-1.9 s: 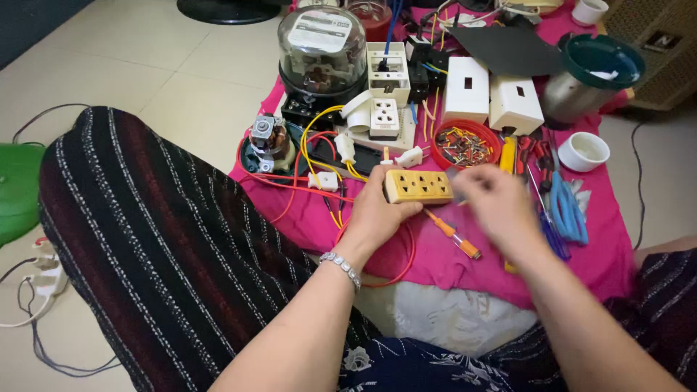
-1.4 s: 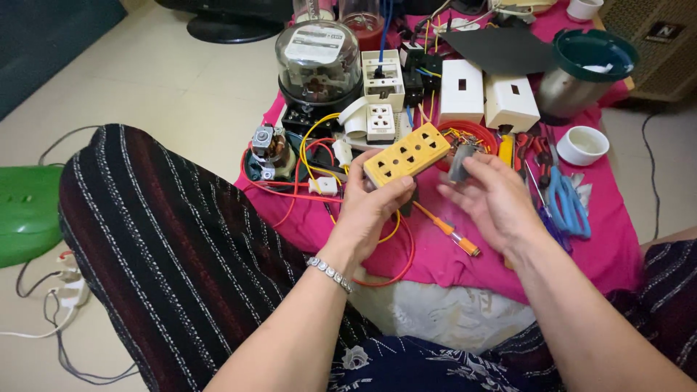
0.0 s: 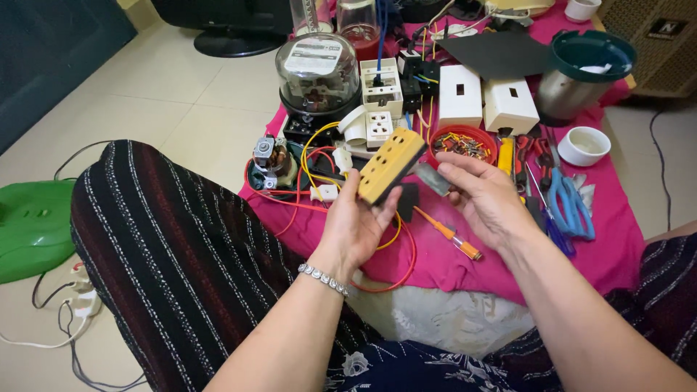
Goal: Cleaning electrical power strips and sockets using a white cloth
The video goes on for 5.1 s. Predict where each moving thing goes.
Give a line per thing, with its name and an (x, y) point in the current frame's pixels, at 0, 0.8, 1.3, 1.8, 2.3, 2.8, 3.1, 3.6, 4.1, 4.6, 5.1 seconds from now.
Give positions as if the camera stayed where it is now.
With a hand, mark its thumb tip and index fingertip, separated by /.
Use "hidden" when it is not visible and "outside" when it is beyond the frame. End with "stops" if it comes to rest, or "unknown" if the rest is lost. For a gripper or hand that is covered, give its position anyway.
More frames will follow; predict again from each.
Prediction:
yellow power strip: (391, 166) (398, 170) (389, 176) (390, 184) (387, 183) (388, 185) (388, 187) (392, 186) (398, 193) (399, 202) (399, 207)
small piece of sandpaper: (432, 179) (415, 157) (393, 162) (399, 153) (400, 168) (397, 169) (397, 176) (404, 178) (412, 159) (401, 170) (417, 182)
left hand: (353, 170)/(374, 177) (397, 205)/(384, 174) (398, 186)/(383, 170) (373, 158)/(378, 161) (385, 166)/(381, 163) (383, 162)/(385, 166) (382, 163)/(384, 168) (395, 176)/(387, 169) (385, 163)/(385, 161) (380, 165)/(402, 185) (382, 168)/(403, 196)
right hand: (439, 166)/(440, 153) (421, 169)/(420, 153) (402, 165)/(401, 158) (403, 163)/(401, 152) (399, 180)/(394, 160) (399, 181)/(397, 162) (398, 191)/(397, 164) (416, 175)/(413, 160) (410, 153)/(420, 136) (395, 154)/(396, 151) (404, 169)/(402, 161)

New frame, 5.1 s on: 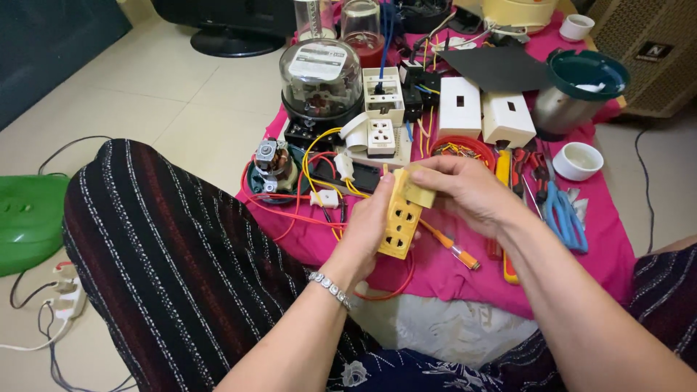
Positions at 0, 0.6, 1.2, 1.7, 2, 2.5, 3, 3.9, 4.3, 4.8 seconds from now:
yellow power strip: (402, 213) (407, 216) (403, 202) (395, 198) (400, 205) (398, 207) (392, 207) (401, 216) (393, 209) (395, 213)
small piece of sandpaper: (420, 189) (418, 187) (434, 189) (417, 179) (412, 176) (406, 192) (399, 199) (404, 186) (394, 198) (394, 189)
left hand: (387, 174)/(406, 203) (396, 175)/(411, 203) (382, 158)/(411, 189) (365, 166)/(398, 186) (373, 170)/(395, 192) (374, 172)/(392, 192) (371, 171)/(387, 190) (383, 182)/(399, 202) (377, 174)/(391, 197) (382, 178)/(394, 198)
right hand: (409, 176)/(407, 168) (415, 178)/(419, 174) (438, 167)/(441, 167) (411, 164)/(425, 160) (407, 159)/(420, 161) (395, 178)/(410, 180) (391, 186)/(407, 191) (398, 168)/(417, 175) (385, 188)/(408, 194) (387, 174)/(412, 185)

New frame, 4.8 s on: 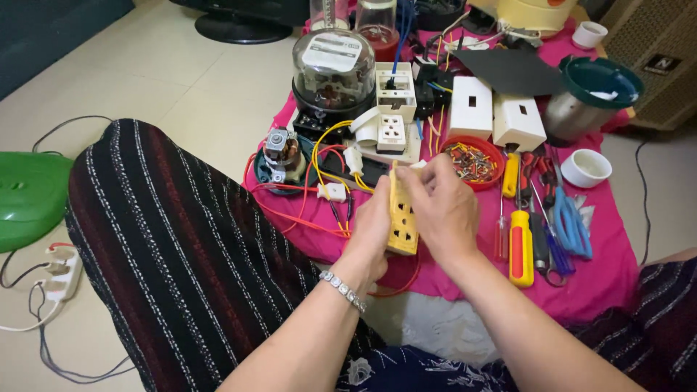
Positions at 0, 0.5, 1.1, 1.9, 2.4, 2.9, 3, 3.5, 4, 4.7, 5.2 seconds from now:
yellow power strip: (403, 211) (404, 211) (399, 208) (390, 197) (389, 193) (379, 176) (376, 176) (374, 173) (379, 172) (377, 171) (383, 182)
small piece of sandpaper: (404, 186) hidden hidden hidden hidden (440, 182) (426, 181) (410, 188) (398, 191) (395, 186) (388, 187)
left hand: (392, 175)/(401, 196) (398, 170)/(408, 195) (387, 170)/(399, 193) (374, 166)/(388, 181) (370, 162)/(387, 179) (344, 153)/(387, 154) (342, 154)/(383, 154) (342, 152)/(376, 154) (351, 149)/(374, 155) (348, 150)/(368, 152) (348, 161)/(374, 165)
right hand: (398, 171)/(421, 184) (403, 161)/(423, 182) (401, 174)/(423, 192) (389, 186)/(406, 204) (388, 194)/(407, 210) (443, 164)/(447, 181) (427, 172)/(438, 178) (412, 179)/(417, 182) (401, 190)/(409, 181) (400, 192)/(400, 184) (398, 191)/(388, 185)

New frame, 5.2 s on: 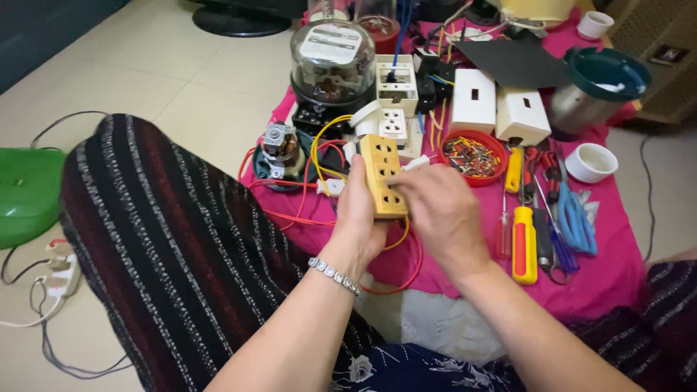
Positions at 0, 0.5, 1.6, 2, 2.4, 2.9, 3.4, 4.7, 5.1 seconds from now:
yellow power strip: (384, 176) (388, 178) (390, 192) (393, 196) (394, 193) (397, 187) (397, 191) (407, 202) (422, 199)
small piece of sandpaper: (390, 182) (392, 174) hidden hidden hidden hidden hidden (421, 166) (445, 179)
left hand: (349, 155)/(376, 159) (352, 160)/(379, 161) (372, 168)/(386, 182) (377, 168)/(390, 181) (380, 162)/(391, 176) (387, 158)/(397, 162) (388, 160)/(395, 165) (402, 171)/(404, 178) (434, 193)/(419, 186)
right hand: (400, 186)/(391, 179) (403, 180)/(397, 174) (392, 190)/(385, 184) (394, 179)/(392, 172) (397, 175)/(391, 169) (410, 159)/(411, 155) (408, 159)/(408, 154) (425, 174)/(425, 170) (452, 187)/(449, 179)

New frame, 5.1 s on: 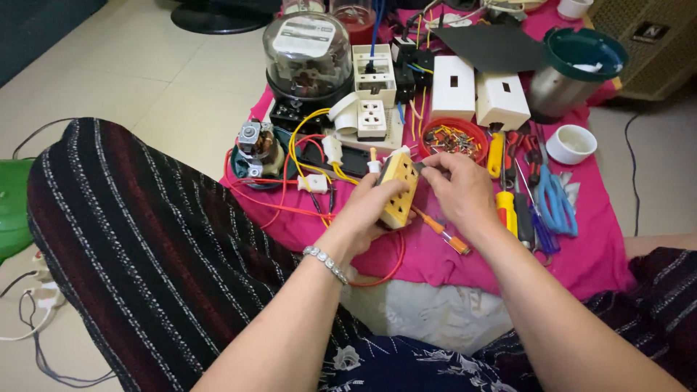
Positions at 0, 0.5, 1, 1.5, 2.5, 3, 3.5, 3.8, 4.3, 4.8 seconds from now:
small piece of sandpaper: (419, 168) (420, 176) (418, 169) (419, 180) (427, 188) (419, 177) hidden hidden hidden hidden
left hand: (408, 182)/(395, 177) (404, 186)/(401, 185) (403, 185)/(399, 188) (402, 185)/(399, 187) (402, 183)/(398, 185) (395, 175)/(390, 176) (398, 174)/(393, 177) (383, 171)/(393, 186) (399, 175)/(400, 185) (385, 174)/(392, 193)
right hand: (427, 175)/(424, 167) (430, 183)/(426, 178) (427, 175)/(425, 174) (427, 182)/(423, 183) (436, 194)/(437, 199) (424, 180)/(426, 182) (412, 175)/(412, 178) (410, 185)/(410, 186) (406, 177)/(402, 178) (407, 186)/(403, 186)

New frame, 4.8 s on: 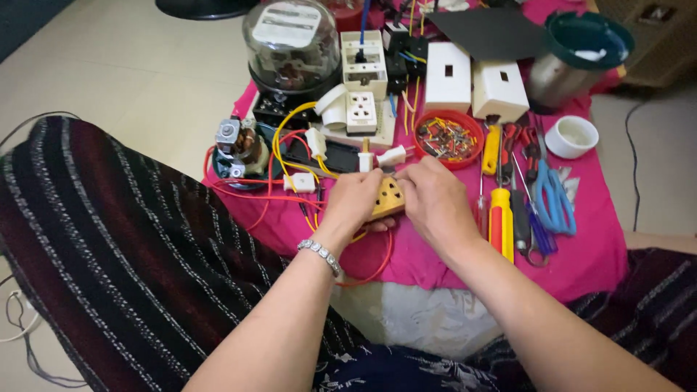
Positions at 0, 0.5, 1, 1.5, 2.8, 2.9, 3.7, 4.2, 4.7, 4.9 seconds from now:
yellow power strip: (388, 197) (391, 191) (397, 186) (394, 188) (390, 165) (395, 176) (412, 178) (418, 163) (424, 147) (424, 147)
small piece of sandpaper: hidden (402, 187) (402, 159) hidden (556, 145) (580, 144) (600, 149) (613, 152) hidden hidden
steel tumbler with green rim: (576, 60) (576, 60) (576, 60) (576, 60) (576, 60) (576, 60) (576, 60) (613, 54) (609, 38) (601, 40)
left hand: (378, 173)/(386, 192) (389, 173)/(391, 183) (409, 204)/(390, 176) (404, 206)/(384, 182) (388, 161)/(380, 151) (389, 173)/(385, 159) (403, 174)/(394, 153) (486, 145)/(477, 121) (578, 62)/(565, 74) (573, 72)/(561, 79)
right hand: (402, 185)/(398, 185) (410, 197)/(406, 195) (416, 162)/(408, 158) (407, 169)/(399, 168) (570, 146)/(568, 142) (592, 144)/(592, 142) (576, 161)/(582, 166) (588, 83)/(615, 71) (578, 94)/(580, 90) (577, 100)/(577, 91)

